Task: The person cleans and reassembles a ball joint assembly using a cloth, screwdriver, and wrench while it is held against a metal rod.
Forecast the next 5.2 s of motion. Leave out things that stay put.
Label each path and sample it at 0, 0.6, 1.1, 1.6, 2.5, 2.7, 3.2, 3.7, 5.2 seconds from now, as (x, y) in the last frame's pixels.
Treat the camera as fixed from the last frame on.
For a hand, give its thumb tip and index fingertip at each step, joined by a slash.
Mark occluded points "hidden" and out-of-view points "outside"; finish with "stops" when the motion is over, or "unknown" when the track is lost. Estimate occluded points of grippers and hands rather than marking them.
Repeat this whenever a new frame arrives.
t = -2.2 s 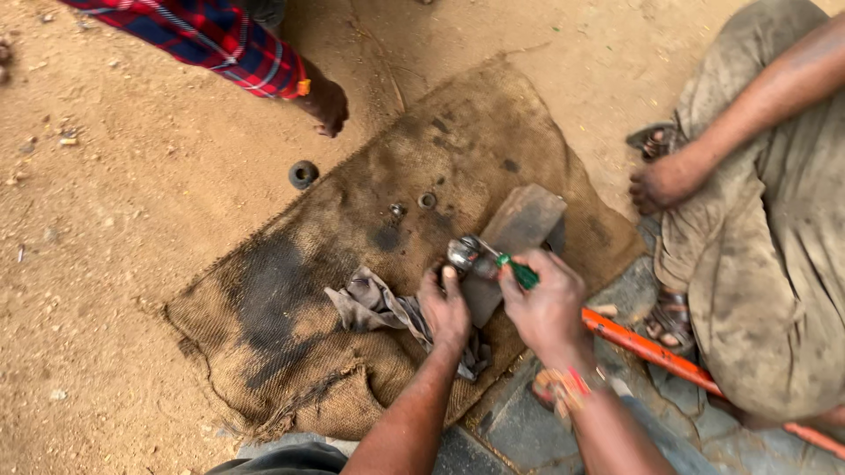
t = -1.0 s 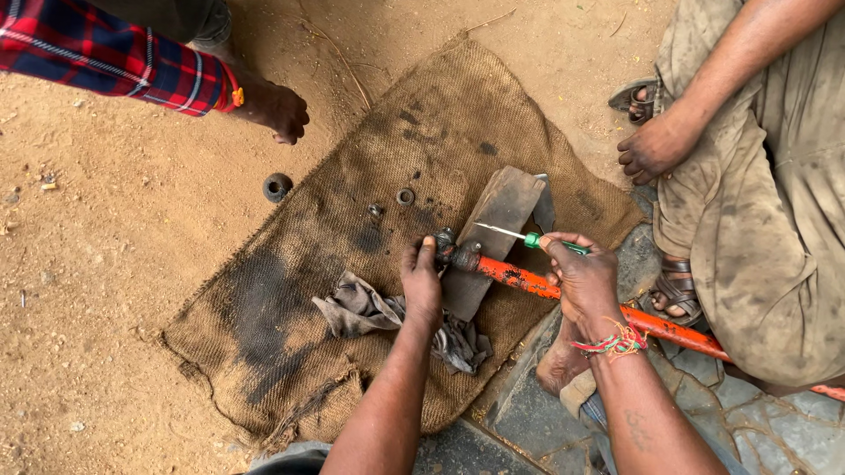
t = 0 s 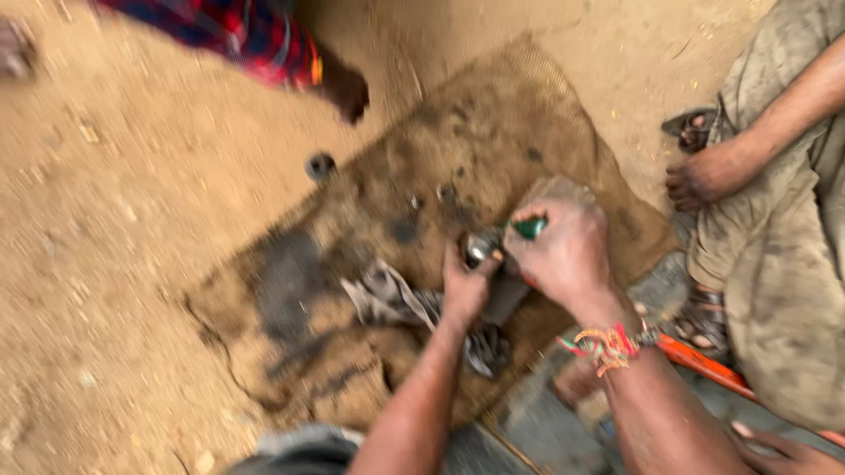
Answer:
green-handled screwdriver: (518, 230) (498, 226) (533, 259) (531, 267) (552, 275) (571, 267) (572, 260) (549, 273) (545, 278)
long orange metal rod: (687, 356) (668, 341) (652, 326) (684, 336) (709, 342) (705, 343) (707, 340) (703, 340) (691, 340)
metal ball joint: (478, 247) (474, 240) (481, 239) (500, 245) (511, 259) (510, 260) (511, 260) (511, 257) (500, 255)
left hand: (494, 250)/(465, 225) (498, 248)/(464, 224) (470, 228)/(471, 224) (477, 228)/(477, 226) (481, 233)/(477, 235) (482, 233)/(473, 234) (483, 232)/(475, 233) (484, 236)/(477, 235) (479, 233)/(475, 241)
right hand: (503, 231)/(510, 219) (496, 229)/(503, 218) (532, 262)/(535, 255) (532, 271)/(536, 263) (552, 273)/(556, 270) (569, 263)/(567, 262) (572, 260)/(573, 260) (552, 272)/(554, 269) (545, 276)/(549, 271)

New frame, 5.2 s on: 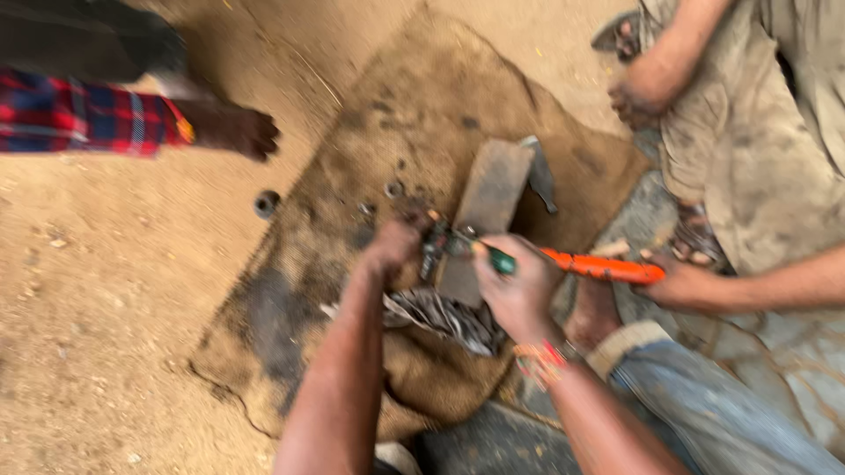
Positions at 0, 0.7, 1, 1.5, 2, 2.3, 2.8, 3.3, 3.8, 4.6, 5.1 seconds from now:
green-handled screwdriver: (483, 249) (478, 258) (473, 252) (515, 228) (497, 240) (488, 245) (519, 222) (497, 213) (476, 205) (484, 215) (485, 219)
grey cloth rag: (420, 311) (420, 311) (420, 311) (420, 311) (420, 311) (420, 311) (434, 305) (474, 339) (462, 342) stops
long orange metal rod: (644, 274) (635, 278) (635, 276) (632, 275) (627, 269) stops
metal ball joint: (437, 237) (430, 247) (429, 238) (426, 233) stops
left hand: (435, 216)/(437, 224) (434, 216)/(443, 226) (430, 225)/(440, 226) (412, 207)/(430, 215) (386, 219)/(419, 217) (390, 221)/(415, 215) (415, 291)/(391, 278) (463, 323)/(461, 314) (395, 240)/(419, 240) (376, 236)/(417, 235) (373, 235)/(417, 234)
right hand: (482, 247)/(485, 242) (468, 263)/(475, 259) (467, 259)/(473, 249) (518, 228)/(515, 226) (495, 241)/(493, 240) (504, 231)/(500, 230) (527, 213)/(525, 215) (498, 216)/(496, 217) (464, 197)/(470, 200) (475, 202)/(483, 222) (456, 207)/(470, 223)

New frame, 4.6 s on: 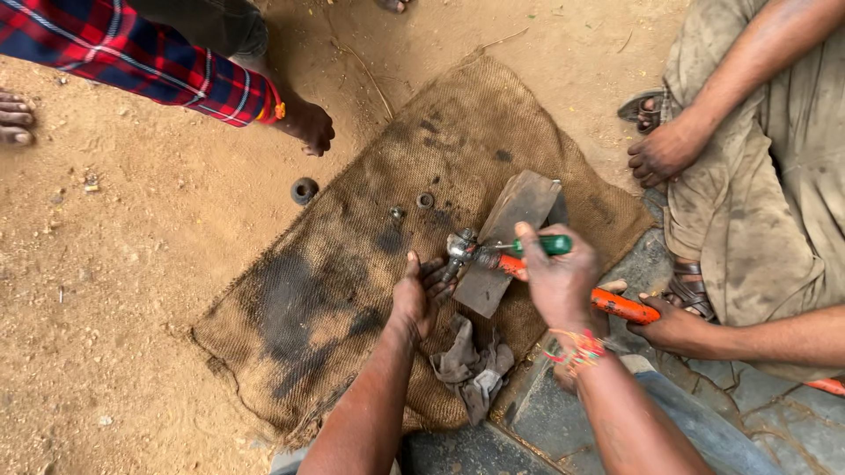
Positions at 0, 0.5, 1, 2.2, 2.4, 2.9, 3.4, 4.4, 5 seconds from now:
green-handled screwdriver: (520, 245) (516, 251) (525, 274) (427, 324) stops
long orange metal rod: (642, 313) (642, 313) (642, 313) (639, 320) (638, 316) (615, 323) (601, 317) (584, 312) (578, 310)
metal ball joint: (461, 245) (461, 245) (461, 245) (464, 242) (469, 238) (469, 249) (452, 240) (444, 242) (443, 242)
left hand: (409, 251)/(443, 258) (407, 249)/(444, 257) (413, 247)/(443, 257) (469, 239)/(460, 231) (469, 242)/(463, 223) (462, 263)/(456, 242) (444, 232)/(424, 245) (452, 250)/(433, 270) (460, 245)/(442, 271)
right hand: (525, 230)/(529, 248) (504, 233)/(512, 249) (516, 255)/(518, 266) (532, 298)/(533, 275) (539, 289)/(546, 267) (525, 301)/(532, 270) (533, 286)/(533, 273) (530, 283)/(533, 274) (535, 278)/(533, 272)

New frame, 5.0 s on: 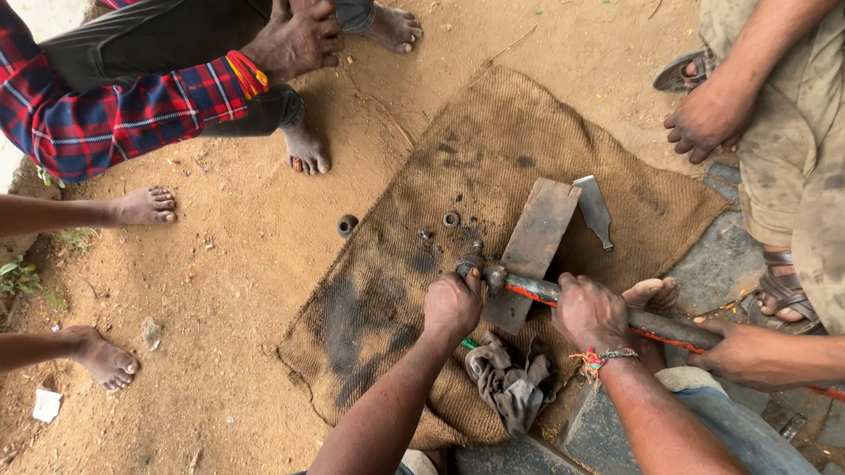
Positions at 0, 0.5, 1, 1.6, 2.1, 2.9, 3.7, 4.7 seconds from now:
silver open-ended wrench: hidden hidden hidden hidden outside hidden (494, 345) (548, 353)
long orange metal rod: (671, 331) (673, 342) (689, 333) (821, 356) stops
metal ball joint: (470, 268) (470, 273) (484, 260) (484, 260) (484, 260) (484, 260) (498, 272) (503, 275)
left hand: (474, 271)/(463, 298) (476, 273)/(458, 291) (477, 303)/(452, 286) (476, 324)/(434, 289) (440, 289)/(410, 268) (452, 291)/(453, 278) (458, 281)/(468, 262) (456, 276)/(468, 264)
right hand: (570, 299)/(569, 292) (566, 303)/(565, 297) (576, 309)/(565, 289) (760, 391)/(781, 341) outside (719, 430)/(727, 400) (486, 331)/(475, 348) (531, 340)/(533, 355)

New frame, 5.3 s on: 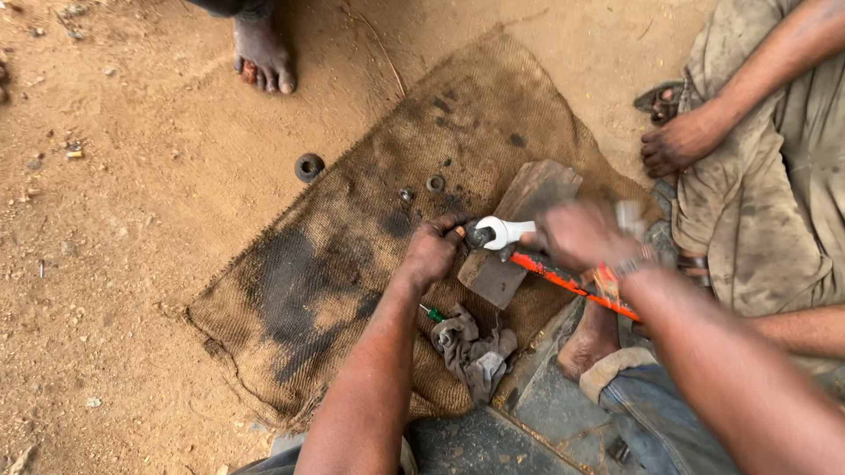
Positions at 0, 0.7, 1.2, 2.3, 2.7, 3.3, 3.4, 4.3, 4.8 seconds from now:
silver open-ended wrench: (548, 230) (471, 301) (547, 254) (565, 264) (561, 257) (529, 268) (500, 302) (435, 244) (431, 230)
left hand: (463, 229)/(472, 217) (465, 222)/(475, 213) (467, 225)/(474, 212) (475, 221)/(477, 210) (478, 231)/(478, 210) (473, 225)/(475, 209) (468, 217)/(473, 207) (421, 222)/(442, 222) (415, 216)/(443, 218)
right hand: (523, 240)/(558, 245) (477, 274)/(468, 286) (527, 272)/(521, 265) (561, 248)/(553, 254) (548, 259)/(537, 261) (530, 253)/(513, 263) (501, 282)/(487, 292) (462, 238)/(444, 228) (459, 224)/(446, 217)

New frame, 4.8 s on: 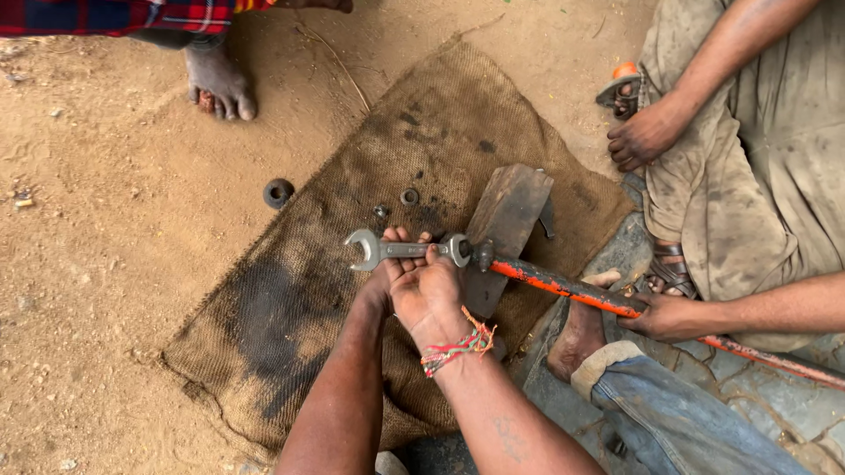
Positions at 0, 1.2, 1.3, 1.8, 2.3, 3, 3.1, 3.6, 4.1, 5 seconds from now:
silver open-ended wrench: (407, 249) (429, 305) (430, 304) (408, 277) (520, 242) (494, 315) (474, 324) (497, 211) (552, 271) (537, 272)
long orange metal rod: (634, 309) (634, 309) (634, 309) (634, 309) (634, 309) (634, 309) (634, 309) (634, 310) (634, 311) (656, 308)
metal ball joint: (458, 248) (456, 246) (456, 246) (458, 248) (447, 253) (452, 246) (452, 250) (444, 249) (444, 243) (426, 241)
left hand: (391, 231)/(419, 232) (435, 242)/(442, 233) (433, 239)/(442, 233) (404, 233)/(421, 238) (428, 248)/(437, 240) (438, 249)/(441, 236) (435, 251)/(440, 236) (443, 267)/(431, 237) (437, 249)/(434, 231) (410, 244)/(397, 246)
right hand: (435, 242)/(421, 236) (442, 285)/(424, 295) (444, 285)/(424, 295) (435, 262)/(415, 267) (519, 247)/(518, 250) (488, 310)/(486, 309) (467, 311)/(465, 315) (480, 236)/(485, 230) (528, 291)/(550, 268) (525, 287)/(541, 272)

